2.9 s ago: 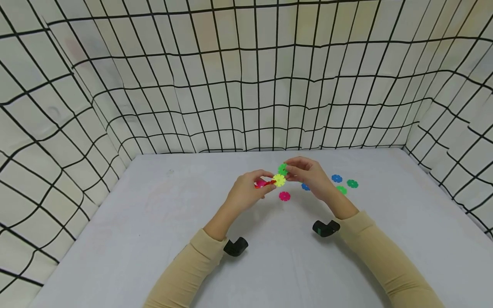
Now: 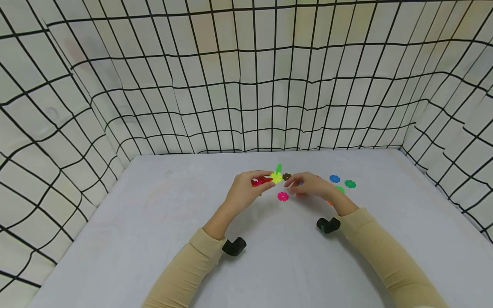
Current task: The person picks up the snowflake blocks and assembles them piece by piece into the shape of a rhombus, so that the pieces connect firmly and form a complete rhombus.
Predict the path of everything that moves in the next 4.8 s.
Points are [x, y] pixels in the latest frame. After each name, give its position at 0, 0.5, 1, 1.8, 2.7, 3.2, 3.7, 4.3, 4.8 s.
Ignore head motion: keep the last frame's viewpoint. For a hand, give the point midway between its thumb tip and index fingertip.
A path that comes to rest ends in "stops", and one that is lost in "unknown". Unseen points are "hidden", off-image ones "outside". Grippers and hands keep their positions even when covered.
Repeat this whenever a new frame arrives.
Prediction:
green snowflake block: [279, 169] [279, 170] [279, 171] [281, 172] [284, 176] [284, 177] stops
pink snowflake block: [283, 196] [283, 196] [284, 195] [293, 171] [290, 166] [288, 170] stops
left hand: [264, 179] [265, 179] [264, 180] [266, 182] [268, 185] stops
right hand: [277, 189] [273, 196] [275, 194] [282, 170] [279, 164] [278, 167] stops

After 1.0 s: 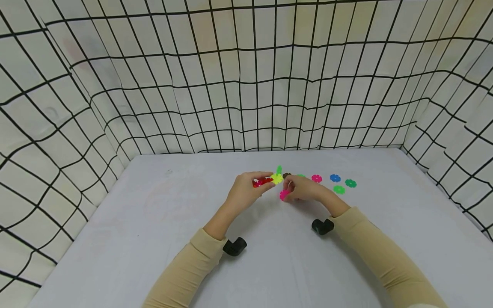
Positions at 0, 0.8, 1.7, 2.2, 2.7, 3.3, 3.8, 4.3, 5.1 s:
green snowflake block: [279, 170] [281, 172] [284, 176] stops
pink snowflake block: [284, 195] [293, 171] [290, 166] [289, 170] stops
left hand: [264, 180] [266, 182] [268, 185] stops
right hand: [275, 194] [282, 169] [279, 164] [278, 167] stops

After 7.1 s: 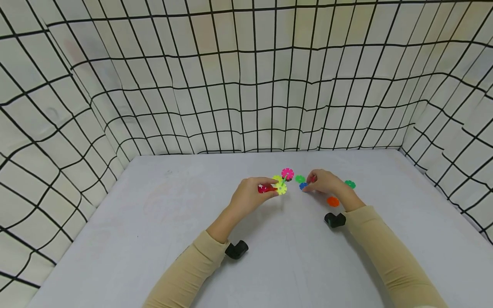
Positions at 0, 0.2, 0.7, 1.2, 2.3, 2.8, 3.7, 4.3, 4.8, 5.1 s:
green snowflake block: [283, 181] [284, 181] [284, 182] [284, 181] [289, 185] [291, 184] [290, 184] [291, 188] [290, 180] [290, 179]
pink snowflake block: [287, 174] [287, 174] [288, 174] [288, 174] [294, 178] [298, 178] [298, 179] [296, 180] [297, 174] [297, 173]
blue snowflake block: [303, 186] [303, 186] [302, 182] [301, 170] [301, 169] [303, 171] [302, 174] [299, 172] [301, 167] [302, 166]
right hand: [296, 186] [295, 186] [296, 182] [294, 167] [291, 166] [292, 169] [294, 170] [293, 169] [292, 165] [292, 164]

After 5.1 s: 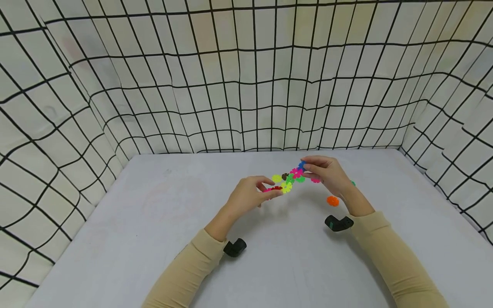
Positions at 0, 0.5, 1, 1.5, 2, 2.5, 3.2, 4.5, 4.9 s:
multicolored snowflake block chain: [279, 188] [277, 181] [273, 177] [271, 175] [269, 177] [269, 179] [267, 182] [270, 191] [273, 194]
green snowflake block: [290, 179] [290, 175] [287, 173] [285, 174] [282, 176] [281, 178] [280, 183] [284, 196] [287, 201]
pink snowflake block: [297, 173] [298, 171] [296, 170] [293, 171] [291, 173] [289, 176] [289, 183] [294, 198] [297, 203]
blue snowflake block: [302, 165] [304, 165] [303, 165] [301, 168] [300, 170] [299, 174] [299, 182] [304, 201] [307, 205]
pink snowflake block: [316, 181] [316, 181] [316, 181] [316, 181] [316, 181] [316, 181] [316, 178] [302, 165] [292, 164]
left hand: [270, 189] [256, 174] [240, 167] [237, 166] [235, 165] [235, 165] [235, 165] [244, 170] [247, 171]
right hand: [292, 163] [297, 162] [294, 164] [292, 165] [297, 165] [308, 174] [307, 178] [293, 163] [283, 163]

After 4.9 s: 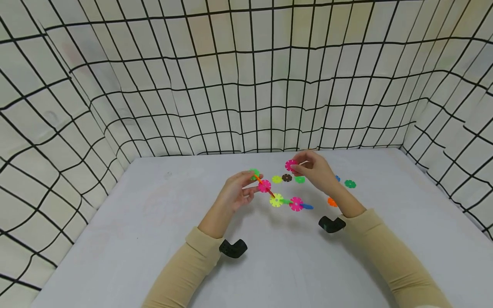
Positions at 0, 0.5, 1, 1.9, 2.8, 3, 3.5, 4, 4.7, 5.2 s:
multicolored snowflake block chain: [273, 195] [276, 199] [278, 201] [282, 203] [285, 206] [282, 205] [280, 205] stops
green snowflake block: [287, 202] [291, 206] [293, 209] [298, 210] [301, 213] [298, 212] [296, 214] [292, 211] stops
pink snowflake block: [297, 204] [301, 210] [303, 213] [308, 214] [311, 215] [308, 215] [306, 218] [302, 215] stops
blue snowflake block: [307, 206] [312, 213] [315, 217] [320, 217] [323, 219] [321, 219] [317, 222] [313, 219] stops
pink snowflake block: [290, 165] [277, 173] [271, 177] [272, 182] [273, 185] [272, 184] [269, 184] stops
left hand: [247, 173] [252, 175] [253, 176] [253, 181] [255, 184] [255, 182] [255, 181] stops
right hand: [282, 164] [270, 171] [265, 176] [267, 185] [268, 188] [267, 187] [272, 184] [294, 187] [319, 197] [321, 201]

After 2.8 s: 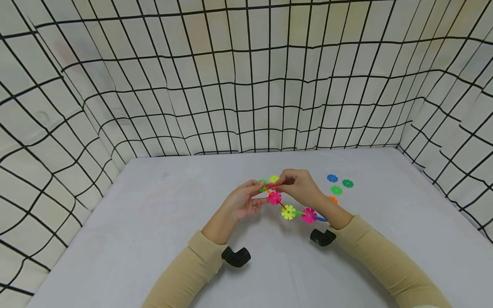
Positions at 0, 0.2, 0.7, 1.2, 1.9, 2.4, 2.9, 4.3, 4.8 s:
blue snowflake block: [321, 219] [319, 219] [315, 222] stops
orange snowflake block: [334, 200] [334, 200] [334, 200] [334, 200] [334, 200] [330, 202] [331, 200] [289, 181] [281, 183]
right hand: [266, 188] [265, 188] [269, 184] [292, 187] [316, 197] [319, 201] [319, 199] [281, 178] [271, 181]

